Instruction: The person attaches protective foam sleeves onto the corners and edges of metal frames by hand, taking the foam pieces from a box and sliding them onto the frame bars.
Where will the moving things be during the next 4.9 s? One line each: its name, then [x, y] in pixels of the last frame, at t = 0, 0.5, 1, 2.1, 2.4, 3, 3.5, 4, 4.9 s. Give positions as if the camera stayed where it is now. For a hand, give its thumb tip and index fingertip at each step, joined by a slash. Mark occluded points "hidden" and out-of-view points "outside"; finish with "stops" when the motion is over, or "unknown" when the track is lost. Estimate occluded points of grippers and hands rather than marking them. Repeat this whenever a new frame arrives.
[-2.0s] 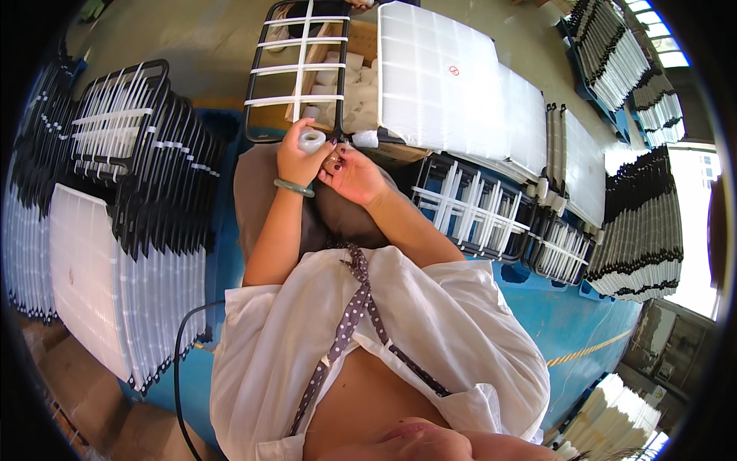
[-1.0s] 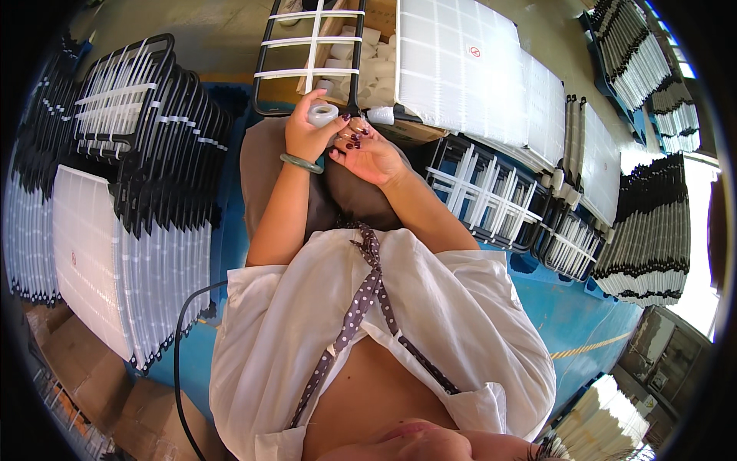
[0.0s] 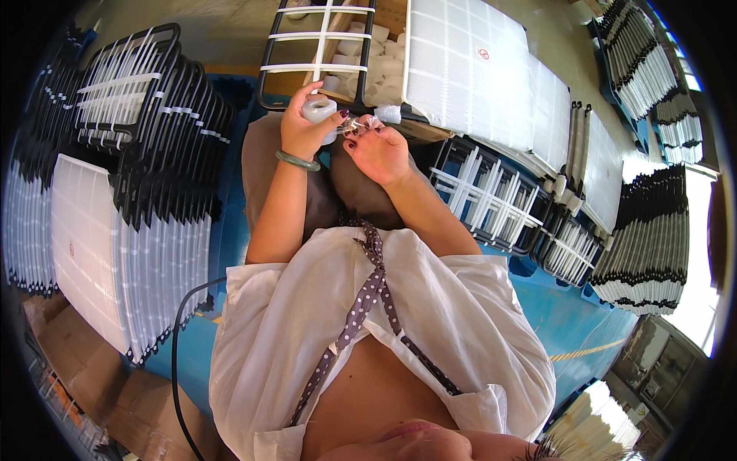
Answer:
roll of clear stretch film: [319, 111] [322, 113] [328, 111] [338, 122] [342, 127] [343, 126] [339, 123] [329, 115] [320, 108]
left hand: [342, 116]/[323, 85] [345, 120]/[323, 85] [353, 118]/[329, 86] [360, 135]/[339, 92] [366, 147]/[347, 95] [358, 130]/[343, 95] [357, 125]/[346, 99] [348, 113]/[331, 92] [343, 106]/[315, 83]
right hand: [382, 131]/[374, 125] [384, 129]/[376, 131] [387, 128]/[381, 128] [380, 142]/[386, 135] [384, 141]/[390, 135] [392, 133]/[392, 134] [398, 123]/[386, 126] [398, 120]/[388, 134] [401, 118]/[390, 144]

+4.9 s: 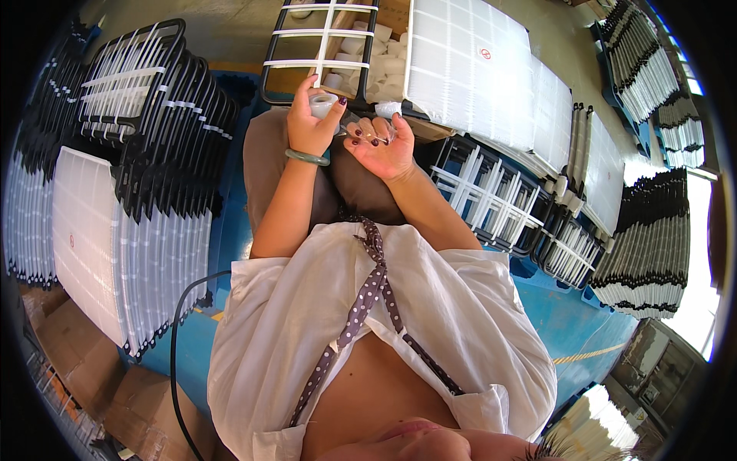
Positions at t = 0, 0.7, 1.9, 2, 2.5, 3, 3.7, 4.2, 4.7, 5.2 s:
roll of clear stretch film: [321, 104] [322, 104] [329, 106] [330, 107] [341, 113] [342, 111] [308, 115] [318, 126] [299, 117] [288, 152]
left hand: [344, 102]/[317, 79] [344, 102]/[316, 77] [349, 104]/[323, 81] [351, 105]/[322, 80] [358, 112]/[337, 86] [359, 111]/[343, 90] [285, 96]/[310, 73] [306, 110]/[320, 87] [288, 104]/[293, 82] [283, 151]/[284, 125]
right hand: [401, 113]/[390, 139] [406, 111]/[389, 131] [397, 119]/[391, 130] [397, 119]/[391, 130] [402, 112]/[394, 134] [406, 107]/[395, 131] [366, 122]/[359, 118] [353, 116]/[346, 118] [352, 126]/[348, 122] [382, 88]/[374, 101]

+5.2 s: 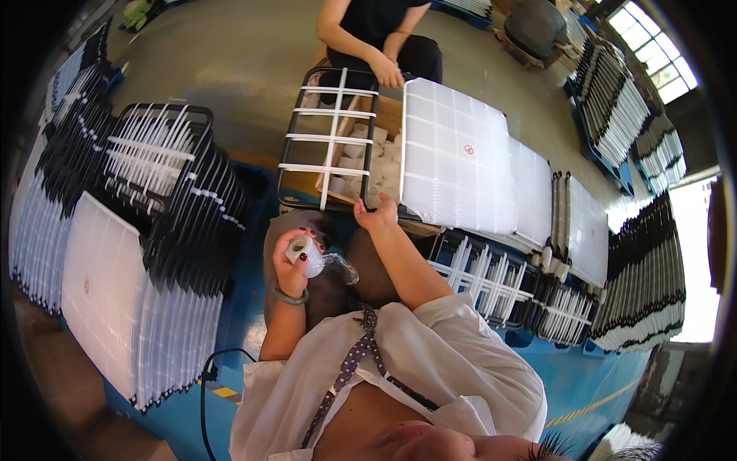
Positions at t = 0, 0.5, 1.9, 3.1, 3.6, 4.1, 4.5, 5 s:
roll of clear stretch film: [305, 256] [308, 243] [320, 241] [376, 219] [324, 257] [327, 245] [332, 251] [336, 252]
black metal frame with white straps and panel: [412, 145] [409, 146] [460, 167] [513, 220] [499, 216] [500, 217] [506, 218] [525, 227]
left hand: [302, 255]/[301, 232] [306, 237]/[309, 218] [331, 240]/[330, 212] [401, 208]/[409, 205] [343, 238]/[361, 217] [342, 230]/[361, 209] [340, 241]/[362, 216] [346, 241]/[368, 216]
right hand: [381, 194]/[374, 205] [353, 197]/[345, 212] [497, 211]/[487, 220] [553, 281]/[556, 284] [485, 250]/[485, 250] [459, 278]/[451, 275] [468, 276]/[463, 266] [503, 296]/[501, 282]

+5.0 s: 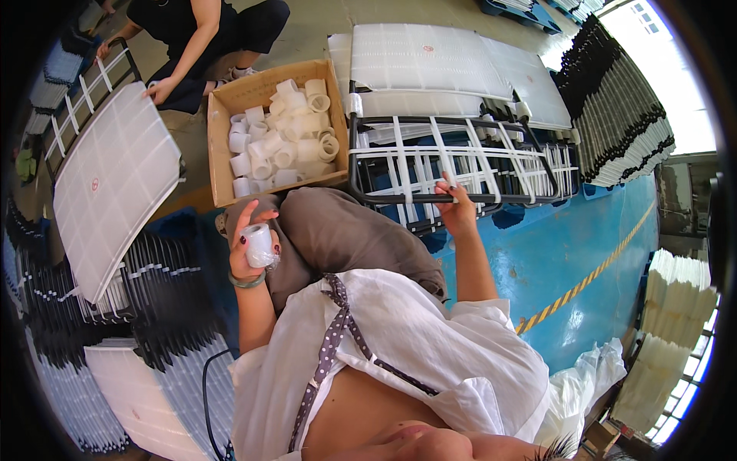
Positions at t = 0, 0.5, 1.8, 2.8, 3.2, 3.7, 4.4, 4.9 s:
roll of clear stretch film: [259, 245] [262, 245] [240, 271] [313, 283] stops
black metal frame with white straps and panel: [435, 106] [431, 128] [443, 135] [422, 124] stops
black metal frame with white straps and panel: [104, 144] [104, 144] [104, 144] [268, 105] [289, 102] [280, 104] [274, 107] [274, 107]
white foam sleeve: hidden hidden hidden hidden hidden [260, 149] [279, 193] [274, 162]
left hand: [243, 239]/[255, 200] [250, 236]/[263, 197] [220, 269]/[225, 228] [297, 239]/[292, 224] [290, 208]/[287, 208] [272, 196]/[260, 186] [277, 192]/[283, 173] [272, 172]/[266, 148]
right hand: [454, 189]/[446, 175] [478, 206]/[470, 194] [423, 213]/[414, 222] [289, 160]/[283, 158] [287, 159]/[284, 152] [263, 136]/[272, 134] [283, 172]/[283, 166] [294, 181]/[294, 182]

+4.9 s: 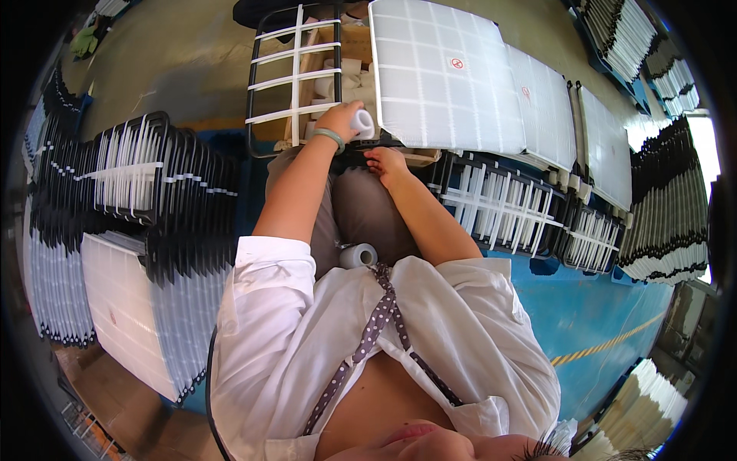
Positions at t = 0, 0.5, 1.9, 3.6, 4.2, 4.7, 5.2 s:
roll of clear stretch film: [358, 257] [358, 257] [358, 257] [358, 257] [358, 257] [358, 257] [383, 213]
white foam sleeve: [362, 122] [369, 119] [376, 148] [374, 143] [374, 135] [374, 140] [385, 139]
left hand: [356, 130]/[359, 106] [361, 123]/[364, 115] [375, 148]/[379, 131] [374, 138]/[376, 117] [369, 135]/[367, 136] [370, 134]/[366, 125] [381, 134]/[381, 131]
right hand: [373, 149]/[373, 149] [373, 143]/[376, 143] [381, 156]/[387, 150] [380, 136]/[375, 142] [385, 137]/[377, 144] [378, 269]/[366, 243] [395, 230]/[399, 200]

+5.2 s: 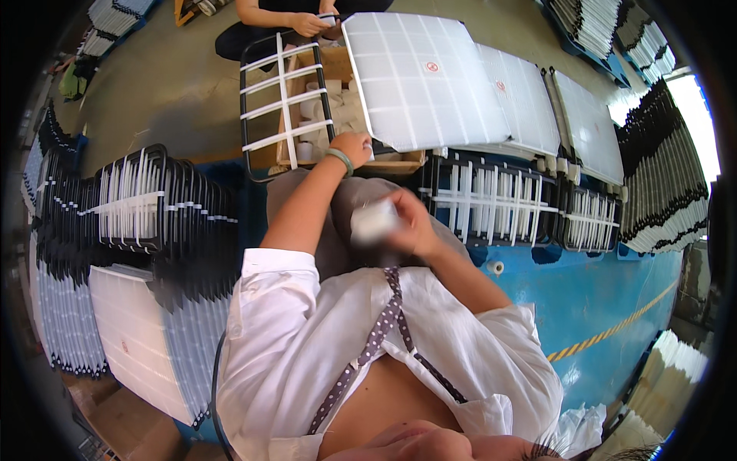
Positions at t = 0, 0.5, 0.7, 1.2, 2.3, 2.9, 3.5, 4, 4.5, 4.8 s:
roll of clear stretch film: [374, 220] [397, 156] [381, 166] [377, 170] [370, 171] stops
left hand: [365, 147]/[365, 144] [367, 147]/[367, 142] [371, 149]/[372, 143] [360, 133]/[360, 131] [349, 135]/[351, 137] [356, 143]/[356, 134] [358, 143]/[360, 143] [361, 161]/[359, 151] [368, 163]/[356, 150] [369, 161]/[358, 150]
right hand: [388, 233]/[387, 204] [417, 156]/[398, 147] [394, 152]/[388, 145] [382, 156]/[387, 152] [366, 168]/[376, 157] [368, 167]/[375, 157] [369, 166]/[376, 156] [366, 171]/[373, 160] [366, 168]/[373, 160] [369, 170]/[378, 164]

